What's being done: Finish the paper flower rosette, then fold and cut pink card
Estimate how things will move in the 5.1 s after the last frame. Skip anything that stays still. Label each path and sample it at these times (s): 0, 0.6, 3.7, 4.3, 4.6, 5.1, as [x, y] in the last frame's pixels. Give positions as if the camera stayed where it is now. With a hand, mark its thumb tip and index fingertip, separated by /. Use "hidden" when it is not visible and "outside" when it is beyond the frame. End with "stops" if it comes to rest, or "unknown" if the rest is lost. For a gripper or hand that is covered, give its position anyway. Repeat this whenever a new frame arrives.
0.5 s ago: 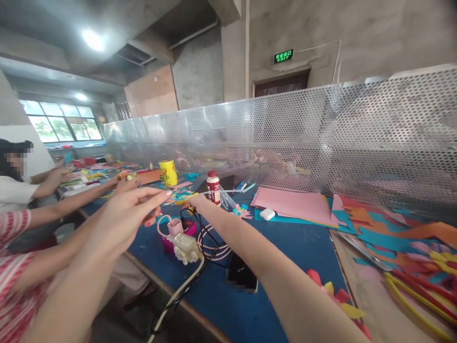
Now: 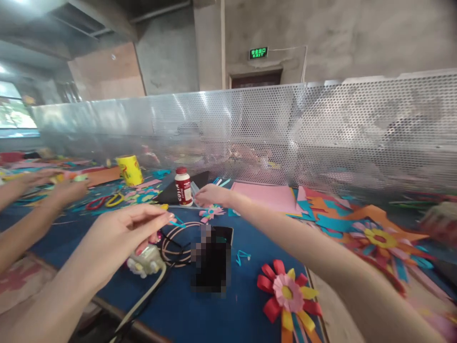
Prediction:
paper flower rosette with red loops: [288, 293] [298, 287] [342, 303] [347, 308] [348, 310] [353, 312]
small blue paper loop: [174, 221] [272, 268] [303, 291] stops
left hand: [170, 218]/[170, 221] [274, 257]/[264, 260] [301, 297]/[310, 301] [305, 294]/[307, 305] [302, 298]/[307, 308] [304, 299]/[308, 307]

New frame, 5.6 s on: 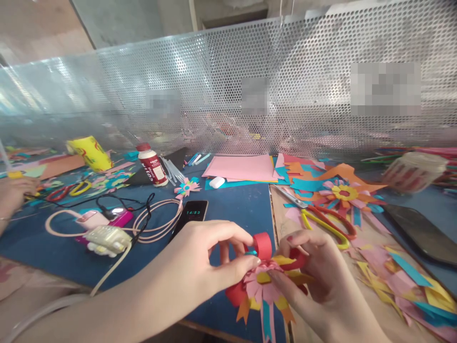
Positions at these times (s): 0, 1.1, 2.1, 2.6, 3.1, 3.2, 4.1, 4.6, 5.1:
paper flower rosette with red loops: [264, 277] [267, 271] [269, 260] [270, 260] [271, 262] [271, 262] [269, 264] [269, 268] [273, 248]
small blue paper loop: [252, 252] [256, 241] [260, 232] [261, 232] [264, 239] [265, 240] [264, 241] [262, 233] [270, 223]
left hand: [250, 259]/[255, 258] [255, 244]/[251, 247] [264, 253]/[255, 218] [265, 250]/[259, 220] [265, 253]/[257, 209] [266, 254]/[257, 207] [265, 254]/[262, 217] [266, 236]/[264, 231] [271, 209]/[274, 216]
right hand: [276, 264]/[290, 249] [274, 256]/[288, 238] [274, 242]/[279, 217] [271, 242]/[274, 214] [269, 247]/[271, 208] [268, 247]/[272, 208] [267, 248]/[273, 212] [266, 251]/[269, 218] [274, 234]/[276, 209]

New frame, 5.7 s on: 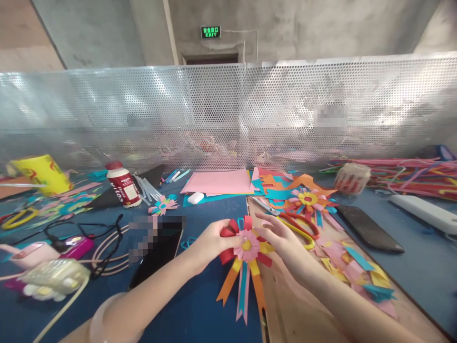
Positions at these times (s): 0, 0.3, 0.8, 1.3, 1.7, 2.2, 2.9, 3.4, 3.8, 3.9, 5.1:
small blue paper loop: [241, 224] [242, 223] [239, 224] [236, 227] stops
small blue paper loop: hidden hidden [194, 241] [193, 241] [207, 235] [223, 239] stops
left hand: [246, 238]/[245, 232] [245, 233]/[243, 231] [205, 224]/[203, 223] [194, 238]/[190, 239] [212, 232]/[206, 231] [222, 235]/[219, 234] [225, 234]/[222, 235] [226, 234]/[223, 234] [226, 234]/[224, 234] [226, 234]/[224, 234] [225, 237]/[219, 238]
right hand: [255, 225]/[254, 215] [251, 230]/[254, 213] [247, 235]/[252, 218] [246, 239]/[249, 221] stops

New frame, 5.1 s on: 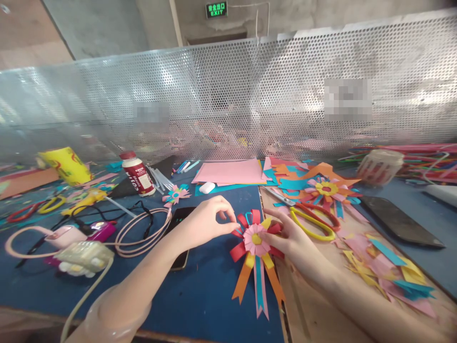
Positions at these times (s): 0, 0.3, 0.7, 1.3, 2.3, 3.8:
left hand: [240, 226]/[234, 226] [239, 219]/[234, 220] [240, 220]/[235, 220] [239, 221]/[235, 223] [240, 223]/[236, 224] [198, 235]/[200, 228]

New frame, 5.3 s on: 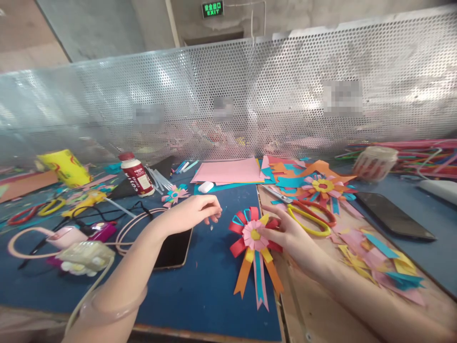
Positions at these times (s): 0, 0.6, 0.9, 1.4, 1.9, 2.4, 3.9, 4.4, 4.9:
small blue paper loop: [218, 210] [222, 210] [226, 213] [235, 226] [238, 224] [239, 225] [242, 228] [242, 230] [239, 231]
left hand: [222, 208]/[219, 217] [224, 210]/[222, 212] [226, 210]/[227, 210] [235, 219]/[232, 222] [235, 219]/[234, 220] [234, 221]/[231, 226] [239, 226]/[238, 230] [240, 223]/[236, 228] [227, 208]/[218, 228]

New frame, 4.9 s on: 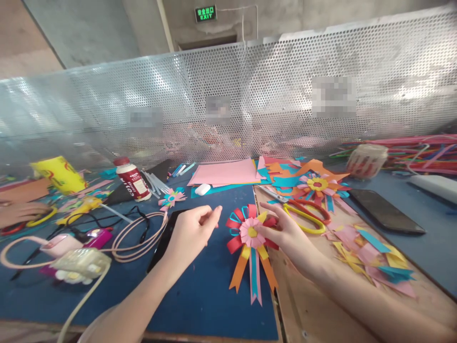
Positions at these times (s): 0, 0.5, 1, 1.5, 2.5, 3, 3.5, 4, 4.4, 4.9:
paper flower rosette with red loops: [252, 232] [251, 238] [249, 240] [249, 240] [248, 239] [248, 241] [248, 241] [249, 241] stops
small blue paper loop: [245, 212] [242, 218] [241, 219] [240, 219] [240, 219] [240, 220] [240, 221] [242, 223] [243, 225] [242, 226]
small blue paper loop: [235, 232] [233, 240] hidden hidden hidden hidden [230, 246] [230, 244] [233, 229] [228, 227]
left hand: [222, 210]/[214, 231] [223, 208]/[222, 223] [244, 238]/[242, 227] [242, 237]/[239, 229] [241, 239]/[242, 232] [238, 228]/[238, 231] [230, 227]/[228, 225] [227, 226]/[228, 226] [231, 229]/[231, 231] [226, 226]/[222, 227]
right hand: [257, 222]/[259, 205] [253, 227]/[257, 209] [252, 228]/[255, 211] [252, 227]/[255, 211] [269, 208]/[259, 211] [252, 227]/[254, 212] [251, 229]/[254, 214] [259, 229]/[255, 217] [262, 230]/[251, 222] [253, 242]/[245, 241]

